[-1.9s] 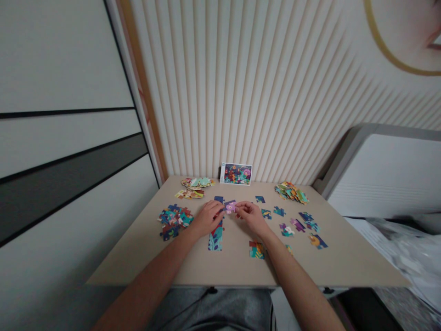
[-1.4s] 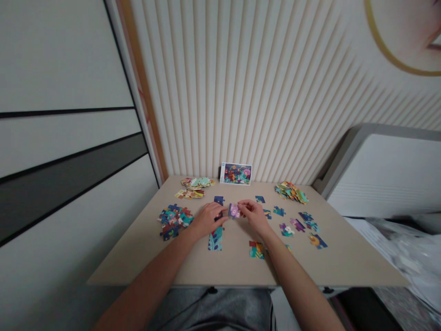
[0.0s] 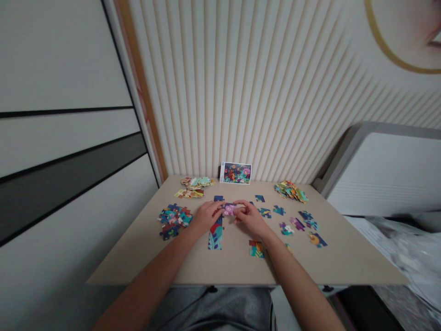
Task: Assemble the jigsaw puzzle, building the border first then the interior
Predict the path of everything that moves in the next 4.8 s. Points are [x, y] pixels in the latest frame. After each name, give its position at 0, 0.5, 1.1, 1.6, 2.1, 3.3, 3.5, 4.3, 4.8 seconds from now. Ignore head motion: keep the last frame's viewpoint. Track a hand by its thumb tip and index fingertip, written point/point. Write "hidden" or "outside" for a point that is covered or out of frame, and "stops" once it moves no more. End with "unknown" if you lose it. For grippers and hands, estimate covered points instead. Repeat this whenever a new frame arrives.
pink and purple puzzle piece: [229, 210] [226, 212] [227, 214] [228, 211] [241, 205] [241, 207] [239, 206] [237, 200] [237, 200]
right hand: [234, 212]/[233, 206] [232, 214]/[232, 217] [232, 213]/[232, 218] [234, 210]/[233, 213] [246, 206]/[245, 211] [245, 211]/[243, 203] [242, 209]/[240, 203] [242, 205]/[239, 202] [256, 197]/[251, 191]

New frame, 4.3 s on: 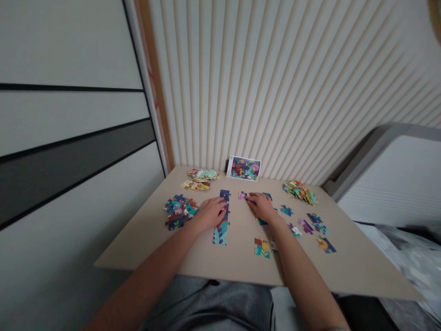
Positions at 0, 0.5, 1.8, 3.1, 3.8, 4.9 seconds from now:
blue puzzle piece with teal and yellow detail: [274, 212] [274, 212] [274, 212] [274, 212] hidden [263, 209]
teal and magenta puzzle piece: hidden [262, 218] [262, 218] [262, 218] [261, 217] [268, 224]
right hand: [249, 202]/[245, 198] [264, 195]/[259, 189] [292, 211]/[286, 209] [297, 210]/[291, 208] [266, 224]/[257, 217] [272, 215]/[269, 214]

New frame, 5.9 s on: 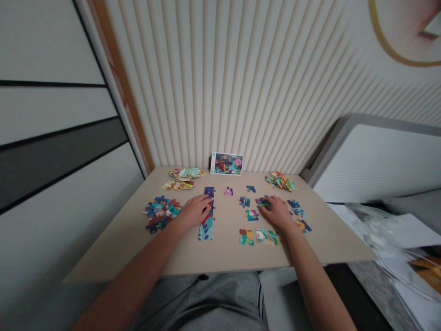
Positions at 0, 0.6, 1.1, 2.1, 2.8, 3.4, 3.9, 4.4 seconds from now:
left hand: [209, 207]/[212, 202] [210, 207]/[212, 202] [210, 208]/[212, 202] [209, 207]/[212, 202] [209, 207]/[212, 202] [211, 205]/[214, 205] [221, 202]/[226, 198] [227, 194]/[228, 190]
right hand: [261, 207]/[262, 202] [248, 209]/[244, 203] [247, 209]/[245, 205] [266, 201]/[264, 200] [277, 206]/[282, 206] stops

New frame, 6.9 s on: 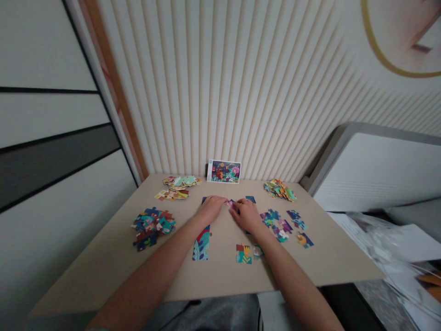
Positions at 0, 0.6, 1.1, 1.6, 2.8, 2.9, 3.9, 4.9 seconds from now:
pink and purple puzzle piece: [232, 205] [249, 199] [258, 207] [256, 206] hidden hidden hidden [252, 207]
blue puzzle piece with teal and yellow detail: [242, 215] [242, 215] [240, 213] [233, 208] [230, 211] stops
left hand: [221, 203]/[228, 201] [222, 206]/[231, 200] [239, 223]/[242, 221] [229, 212]/[233, 209] [204, 197]/[207, 196] [210, 202]/[212, 201] [206, 206]/[207, 207] [206, 217]/[210, 214]
right hand: [232, 209]/[233, 205] [250, 203]/[251, 198] [256, 208]/[258, 205] [255, 209]/[255, 205] [250, 206]/[251, 207] [250, 206]/[250, 208] [239, 215]/[234, 211] [276, 215]/[278, 213]

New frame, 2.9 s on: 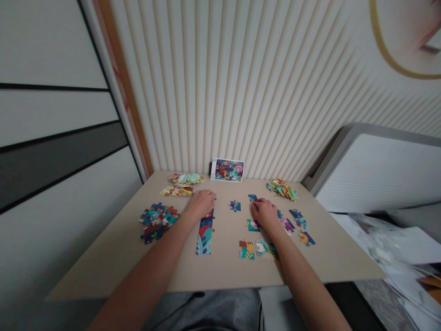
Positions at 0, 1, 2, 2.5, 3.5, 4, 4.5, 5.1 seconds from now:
blue and teal puzzle piece: [276, 213] [276, 213] [276, 213] [278, 207] [250, 206] [226, 208] [228, 216] [227, 212]
left hand: [214, 199]/[216, 199] [210, 203]/[211, 204] [210, 213]/[214, 211] [210, 213]/[213, 210] [210, 213]/[214, 210] [219, 218]/[222, 201] [223, 223]/[224, 218] [220, 216]/[223, 211]
right hand: [253, 204]/[253, 206] [242, 213]/[237, 208] [278, 214]/[280, 211] [282, 205]/[281, 202] [251, 200]/[248, 197] [228, 200]/[224, 196] [232, 205]/[226, 204] [232, 212]/[231, 205]

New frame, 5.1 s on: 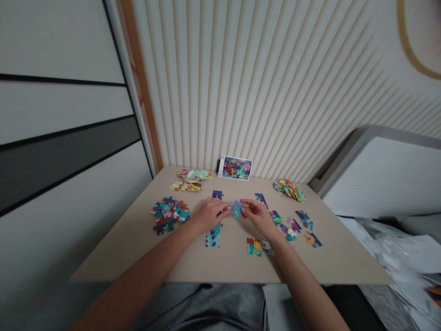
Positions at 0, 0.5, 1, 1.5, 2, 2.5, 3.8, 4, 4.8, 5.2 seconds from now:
blue and teal puzzle piece: [236, 209] [235, 210] [234, 209] [234, 211] [235, 213] [238, 218] [242, 231] [238, 227] [239, 222] [241, 228]
dark blue patterned puzzle piece: [302, 215] [302, 215] [302, 215] [302, 215] [302, 215] [302, 215] [302, 215] [302, 215] [303, 208] [303, 204]
left hand: [229, 212]/[232, 208] [228, 211]/[231, 206] [231, 209]/[231, 202] [230, 208]/[233, 202] [231, 209]/[231, 209] [234, 217]/[236, 210] [236, 228]/[240, 219] [234, 226]/[237, 222] [237, 224]/[237, 218] [241, 230]/[238, 225]
right hand: [242, 210]/[240, 202] [241, 212]/[242, 210] [236, 217]/[238, 222] [238, 217]/[237, 219] [241, 213]/[239, 212] [244, 211]/[239, 210] [249, 229]/[247, 227] [250, 229]/[246, 226] unknown

